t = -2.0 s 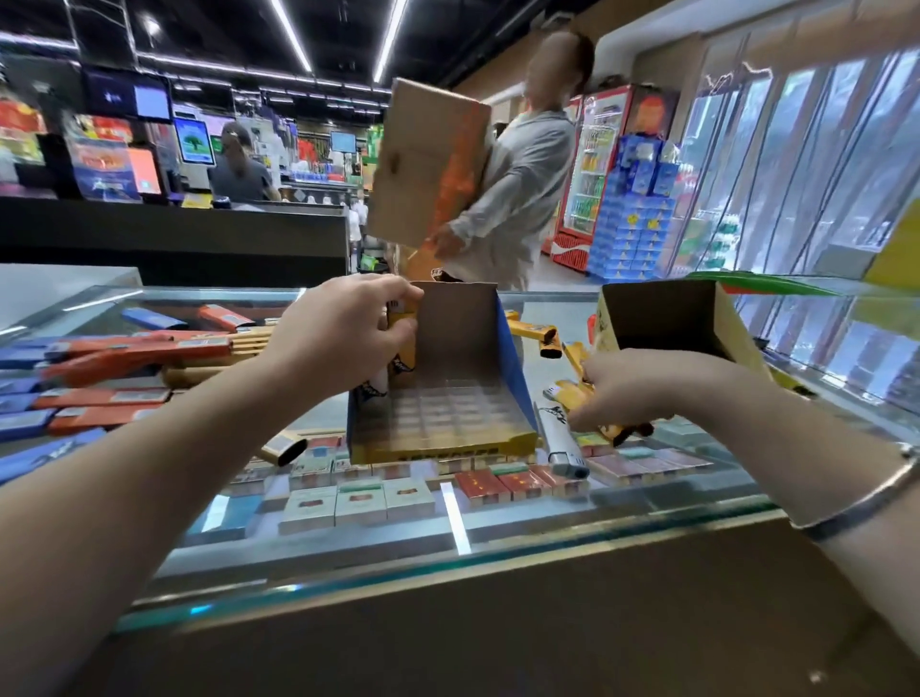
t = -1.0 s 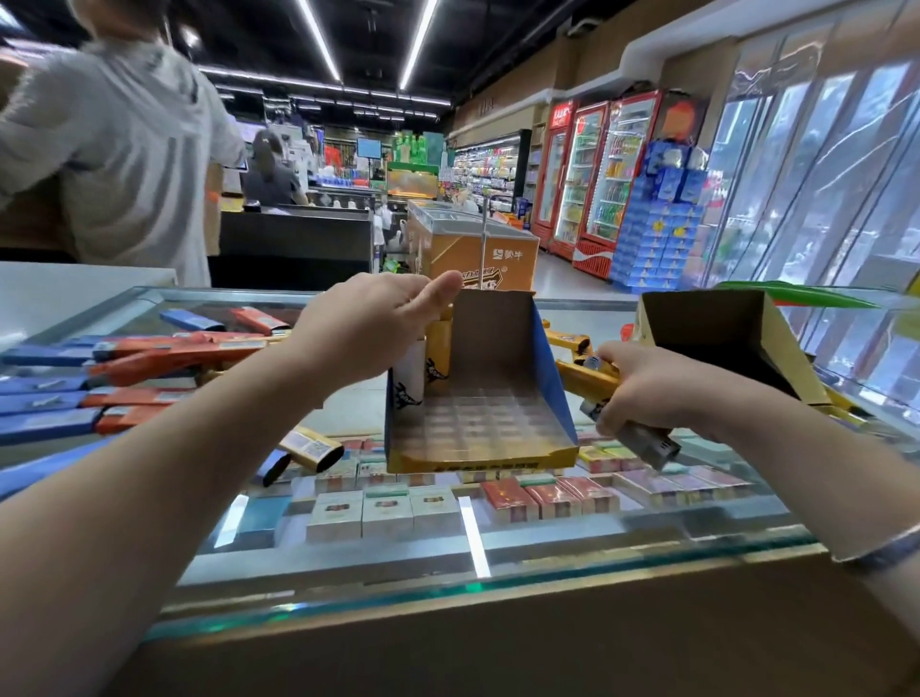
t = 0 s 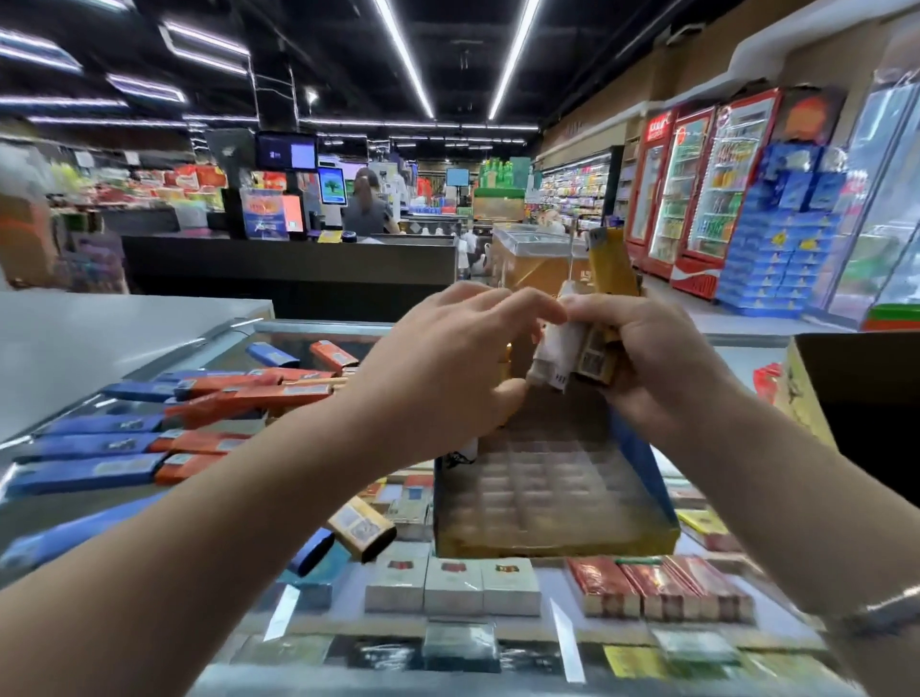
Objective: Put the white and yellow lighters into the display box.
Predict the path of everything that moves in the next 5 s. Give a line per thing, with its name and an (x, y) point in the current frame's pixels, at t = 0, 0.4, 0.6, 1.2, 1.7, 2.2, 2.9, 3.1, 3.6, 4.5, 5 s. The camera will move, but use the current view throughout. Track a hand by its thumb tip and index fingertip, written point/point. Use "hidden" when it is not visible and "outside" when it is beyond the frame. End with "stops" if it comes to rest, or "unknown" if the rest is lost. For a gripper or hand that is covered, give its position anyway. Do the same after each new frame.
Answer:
white lighter: (561, 341) (558, 337) (563, 324) (497, 398) (459, 422) (468, 432) (468, 444) stops
yellow lighter: (604, 333) (599, 346) (605, 338) (596, 345) (582, 358) (580, 359) (536, 306) (521, 339) (500, 323) (499, 398) (498, 400)
yellow lighter: (612, 270) (628, 284) (642, 279) (617, 275) (591, 285) (587, 286) (561, 392) (555, 411) (584, 313) (583, 307) (561, 347)
left hand: (539, 383)/(565, 314) (554, 345)/(550, 301) (565, 362)/(554, 303) (488, 336)/(518, 327) (481, 376)/(505, 364) (492, 384)/(507, 371) (518, 290)/(516, 268) (528, 316)/(541, 274) (497, 288)/(500, 243) (521, 348)/(530, 341) (548, 333)/(534, 300)
right hand: (551, 302)/(548, 288) (562, 299)/(565, 291) (573, 290)/(574, 282) (554, 299)/(554, 303) (536, 313)/(539, 316) (529, 315)/(534, 317) (510, 381)/(502, 362) (501, 407)/(493, 396) (544, 328)/(553, 317) (540, 308)/(548, 308) (540, 368)/(522, 325)

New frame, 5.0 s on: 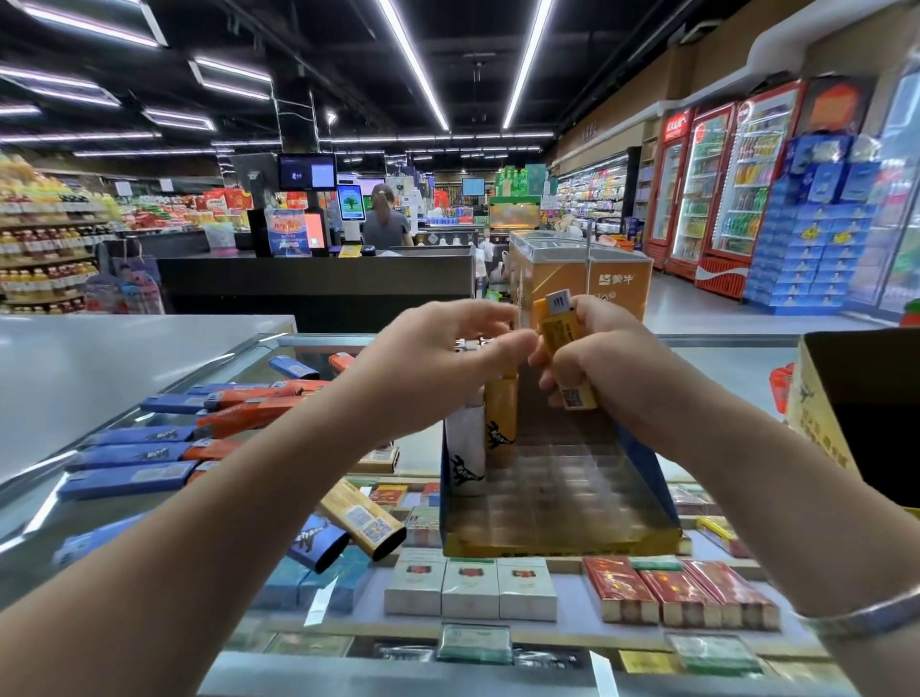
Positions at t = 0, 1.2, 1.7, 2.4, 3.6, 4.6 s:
yellow lighter: (565, 352) (530, 321) (509, 393) (500, 413) (504, 419) (504, 419)
left hand: (544, 339)/(534, 307) (521, 330)/(507, 304) (524, 372)/(540, 348) (532, 382)/(525, 368) (521, 371)/(534, 335) (521, 373)/(534, 337)
right hand: (543, 373)/(525, 332) (547, 351)/(540, 303) (563, 357)/(542, 324) (559, 356)/(543, 326) (642, 383)/(628, 376) (686, 394)/(680, 392)

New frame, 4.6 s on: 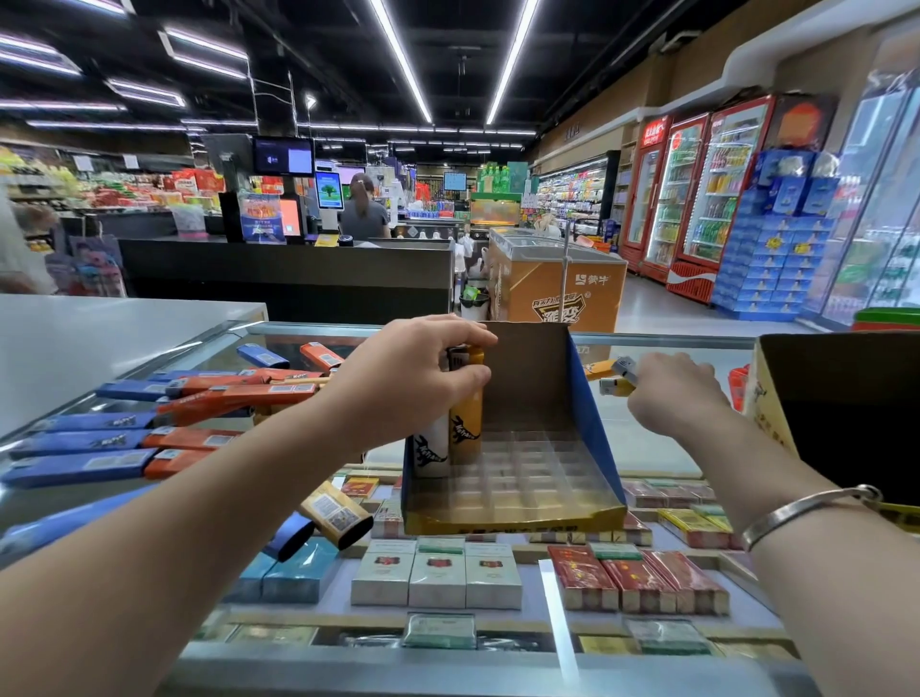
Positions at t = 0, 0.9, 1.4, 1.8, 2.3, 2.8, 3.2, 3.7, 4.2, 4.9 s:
yellow lighter: hidden hidden (528, 358) (489, 379) (488, 403) (476, 415) (476, 418) (476, 418) (476, 418) hidden
yellow lighter: hidden hidden (577, 274) (568, 274) (566, 302) (561, 308) (548, 303) (503, 310) (509, 283) (482, 408)
white lighter: (627, 372) (613, 371) (601, 307) (587, 305) (588, 322) (583, 328) (577, 330) (537, 319) (599, 317) (602, 317)
left hand: (492, 366)/(507, 331) (504, 374)/(520, 342) (537, 355)/(539, 319) (522, 354)/(525, 318) (500, 374)/(517, 350) (498, 379)/(511, 365) (506, 342)/(510, 347) (502, 307)/(507, 274) (482, 269)/(487, 241) (500, 364)/(519, 352)
right hand: (651, 391)/(645, 389) (598, 404)/(606, 391) (531, 294)/(552, 296) (523, 277)/(540, 300) (528, 289)/(534, 299) (522, 295)/(531, 308) (508, 318)/(522, 308) (481, 356)/(494, 338) (548, 332)/(525, 298) (558, 331)/(545, 304)

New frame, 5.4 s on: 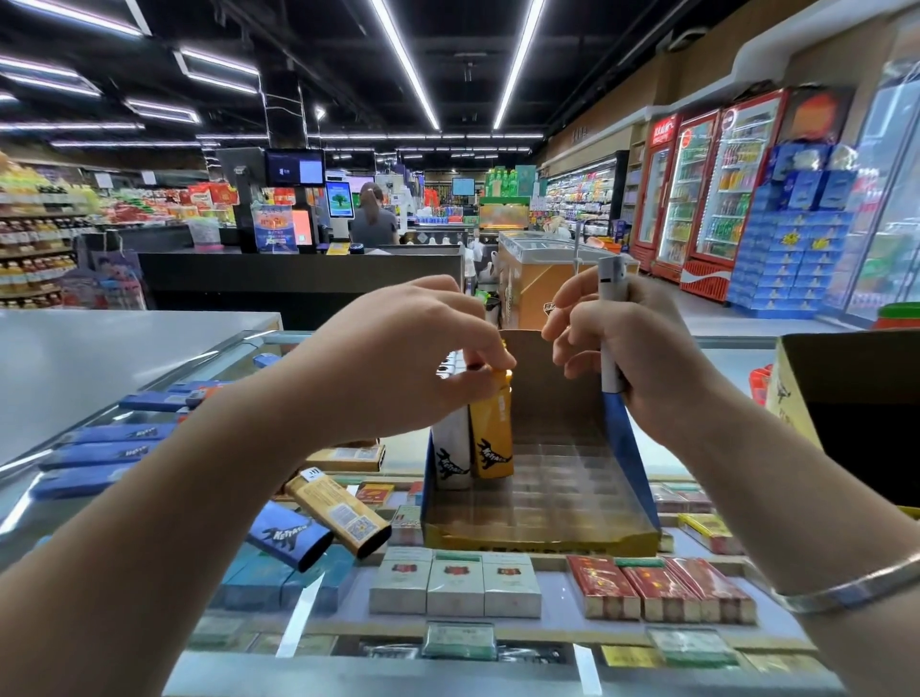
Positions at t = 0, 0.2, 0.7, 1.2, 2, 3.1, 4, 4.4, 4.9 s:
blue and yellow display box with slotted tray: (538, 450) (538, 450) (538, 450) (538, 450) (535, 443) (539, 431) stops
white lighter: (612, 325) (609, 328) (565, 310) (538, 321) (451, 446) (457, 435) stops
left hand: (510, 382)/(521, 374) (506, 390)/(523, 379) (541, 330)/(557, 306) (527, 308)/(537, 287) (466, 385)/(473, 374) (500, 452)/(497, 364) (518, 389)/(493, 352) (511, 391)/(495, 357) (498, 387)/(493, 357)
right hand: (566, 337)/(554, 315) (562, 337)/(552, 315) (516, 332)/(535, 334) (483, 353)/(524, 349) (563, 382)/(533, 335) (683, 331)/(684, 326) (652, 406)/(645, 405) (636, 386)/(609, 351) (634, 385)/(614, 385)

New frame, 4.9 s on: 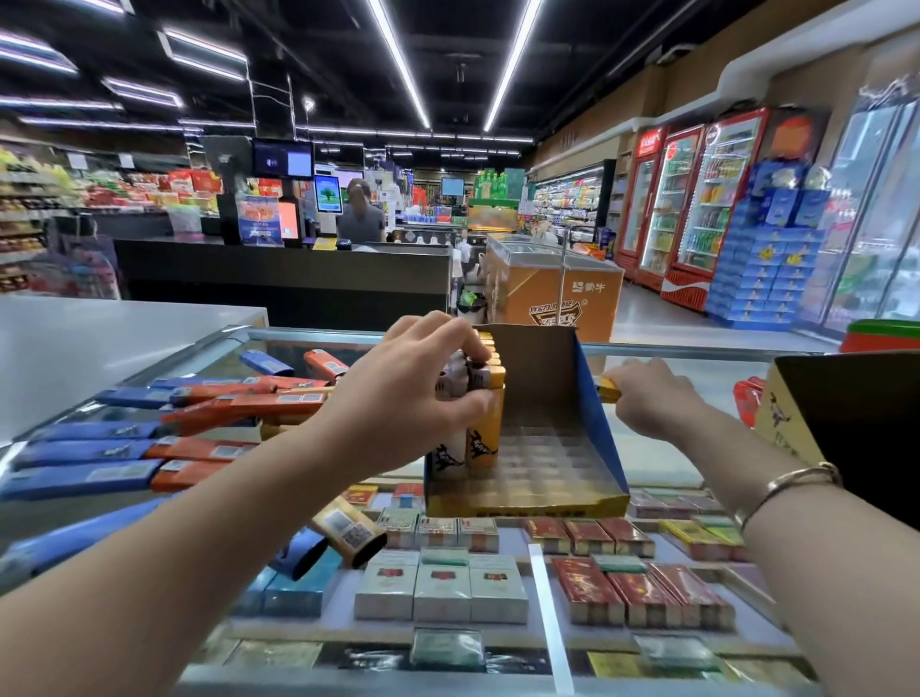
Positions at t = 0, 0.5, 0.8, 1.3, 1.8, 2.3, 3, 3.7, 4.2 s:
blue and yellow display box with slotted tray: (526, 427) (526, 427) (526, 427) (526, 427) (526, 427) (526, 427) (526, 427) (526, 427) (546, 446)
yellow lighter: hidden (634, 357) (576, 308) (520, 344) (527, 396) (508, 446) (504, 448) (504, 448) hidden
yellow lighter: hidden hidden (613, 287) (590, 319) (607, 312) (601, 310) (539, 311) (515, 374) (508, 445)
left hand: (498, 393)/(493, 364) (503, 395)/(515, 363) (532, 390)/(534, 371) (550, 389)/(535, 331) (505, 369)/(541, 328) (525, 406)/(537, 389) (506, 324)/(504, 304) (493, 321)/(512, 296) (541, 402)/(550, 386)
right hand: (625, 393)/(605, 392) (602, 372)/(607, 352) (547, 275)/(545, 282) (531, 295)/(528, 305) (563, 272)/(554, 289) (552, 284)/(544, 298) (509, 347)/(507, 317) (542, 302)/(547, 322) (527, 330)/(539, 335)

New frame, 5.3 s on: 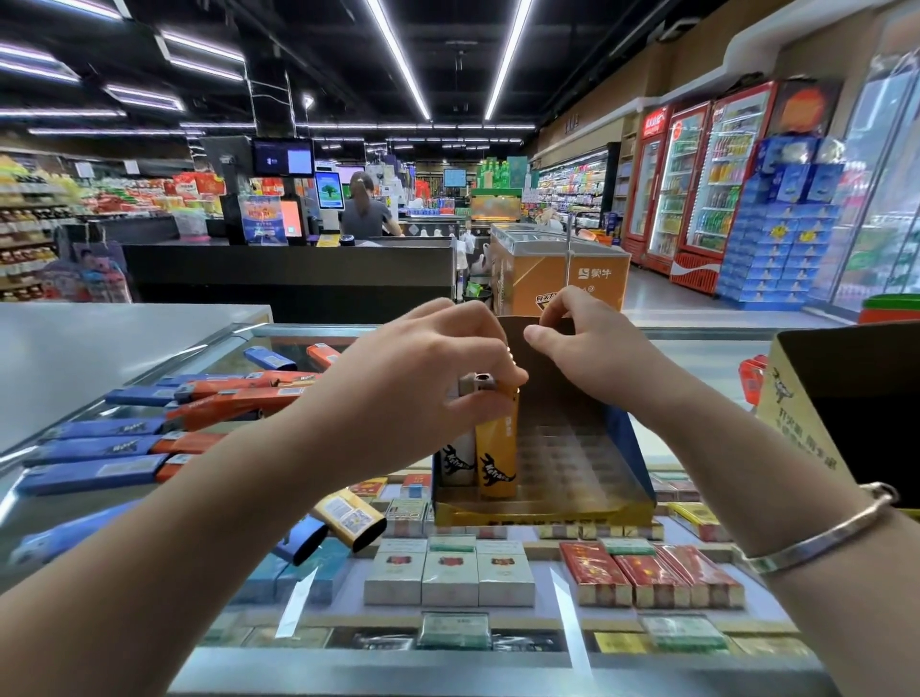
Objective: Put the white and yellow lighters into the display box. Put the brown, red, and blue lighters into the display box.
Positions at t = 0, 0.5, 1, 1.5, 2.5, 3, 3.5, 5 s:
blue and yellow display box with slotted tray: (540, 428) (542, 429) (555, 428) (557, 429) (558, 428) (558, 427) (561, 430) (545, 433)
bunch of brown and red lighters: hidden hidden hidden (323, 429) (399, 424) (416, 407) (405, 365) (380, 343)
left hand: (519, 401)/(525, 386) (516, 443)/(534, 338) (493, 425)/(507, 306) (353, 412)/(371, 390) (379, 469)/(423, 404) (411, 443)/(413, 398) (424, 396)/(416, 401) (422, 255)/(461, 296)
right hand: (519, 323)/(535, 322) (591, 347)/(557, 312) (592, 350)/(568, 324) (579, 354)/(560, 321) (572, 352)/(560, 327) (573, 354)/(559, 324) (570, 353)/(558, 327) (473, 255)/(456, 236)

